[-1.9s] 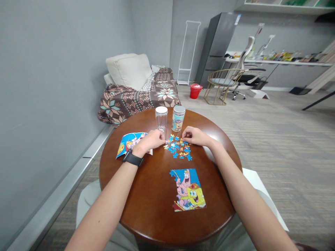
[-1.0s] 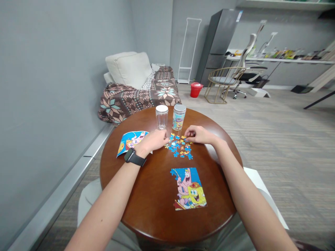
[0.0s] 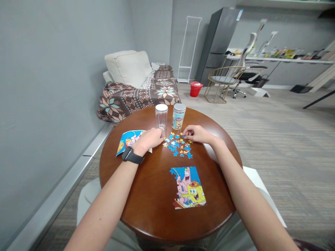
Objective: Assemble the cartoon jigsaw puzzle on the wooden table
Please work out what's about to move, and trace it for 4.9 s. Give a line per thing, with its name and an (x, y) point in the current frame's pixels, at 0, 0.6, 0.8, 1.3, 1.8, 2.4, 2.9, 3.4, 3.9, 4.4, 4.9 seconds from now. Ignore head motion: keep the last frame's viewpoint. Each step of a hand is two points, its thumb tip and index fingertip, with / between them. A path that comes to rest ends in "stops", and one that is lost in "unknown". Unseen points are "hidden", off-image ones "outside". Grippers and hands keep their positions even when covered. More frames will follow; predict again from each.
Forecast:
left hand: (163, 139)/(161, 140) (163, 139)/(163, 140) (163, 139)/(162, 141) (167, 139)/(165, 139) (171, 138)/(170, 135) (172, 137)/(174, 131) (172, 139)/(176, 133) (173, 142)/(173, 137) stops
right hand: (185, 138)/(184, 137) (185, 140)/(182, 137) (185, 140)/(182, 137) (185, 138)/(184, 138) (178, 140)/(177, 135) (178, 140)/(178, 132) (178, 139)/(176, 130) (176, 140)/(174, 133) stops

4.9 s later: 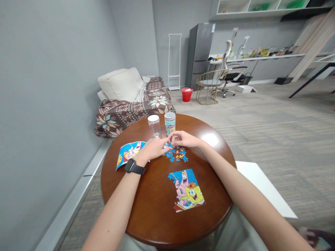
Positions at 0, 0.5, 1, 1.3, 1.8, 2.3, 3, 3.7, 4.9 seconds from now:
left hand: (170, 148)/(168, 144) (170, 145)/(168, 147) (170, 148)/(169, 143) (170, 149)/(169, 143) (172, 148)/(170, 146) (171, 147)/(169, 146) (171, 147)/(170, 146) (171, 150)/(169, 147) (161, 149)/(164, 152)
right hand: (171, 146)/(169, 142) (172, 145)/(169, 141) (173, 147)/(169, 141) (172, 147)/(169, 142) (172, 147)/(168, 141) (171, 145)/(168, 141) (171, 145)/(168, 141) (170, 143)/(169, 142) (177, 135)/(177, 140)

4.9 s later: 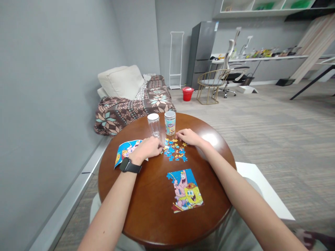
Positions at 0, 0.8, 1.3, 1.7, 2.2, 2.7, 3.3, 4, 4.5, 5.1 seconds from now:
left hand: (160, 148)/(163, 151) (162, 151)/(161, 149) (164, 149)/(162, 149) (163, 147)/(162, 148) (163, 149)/(162, 149) (165, 149)/(165, 149) (165, 148)/(166, 147) stops
right hand: (177, 134)/(176, 140) (181, 134)/(182, 141) (177, 133)/(178, 140) (175, 145)/(174, 145) (177, 144)/(174, 145) (178, 144)/(174, 146) (171, 145)/(167, 145) (176, 140)/(173, 140) (176, 143)/(174, 142) (177, 143)/(176, 142)

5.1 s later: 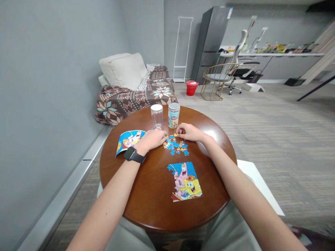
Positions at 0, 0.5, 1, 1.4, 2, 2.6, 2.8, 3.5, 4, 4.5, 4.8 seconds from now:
left hand: (166, 138)/(165, 138) (167, 139)/(164, 138) (166, 138)/(164, 138) (165, 138)/(165, 138) (165, 138)/(164, 137) (164, 139)/(163, 137) (165, 139)/(163, 139) (165, 137)/(163, 140) (167, 139)/(164, 138) (171, 149)/(168, 140) (170, 144)/(168, 141)
right hand: (179, 136)/(178, 135) (181, 135)/(177, 135) (178, 136)/(175, 135) (179, 136)/(175, 134) (176, 138)/(172, 136) (178, 136)/(175, 136) (177, 136)/(174, 136) (174, 138)/(174, 138) (176, 140)/(174, 138) (176, 144)/(173, 140) (176, 147)/(176, 142)

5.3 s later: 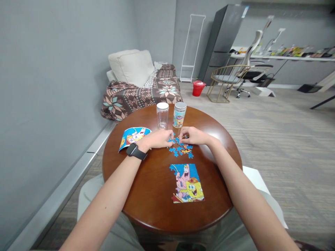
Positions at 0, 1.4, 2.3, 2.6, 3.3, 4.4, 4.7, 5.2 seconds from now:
left hand: (171, 143)/(171, 139) (171, 140)/(172, 138) (176, 146)/(176, 144) (174, 144)/(173, 141) (176, 144)/(176, 142) (167, 138)/(167, 138) (170, 140)/(169, 141) (171, 140)/(172, 139)
right hand: (180, 142)/(180, 142) (187, 131)/(185, 131) (181, 142)/(181, 140) (186, 138)/(185, 138) (191, 139)/(189, 140) (183, 132)/(181, 134) (181, 137)/(179, 137) (181, 139)/(180, 138)

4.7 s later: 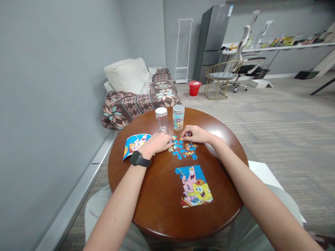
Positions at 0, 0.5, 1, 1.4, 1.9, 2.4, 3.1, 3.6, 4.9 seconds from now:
left hand: (172, 143)/(171, 144) (173, 144)/(175, 143) (174, 144)/(174, 143) (168, 143)/(166, 143) (170, 144)/(170, 144) (171, 144)/(169, 144) (172, 151)/(168, 149) (170, 144)/(165, 145) (172, 144)/(174, 142)

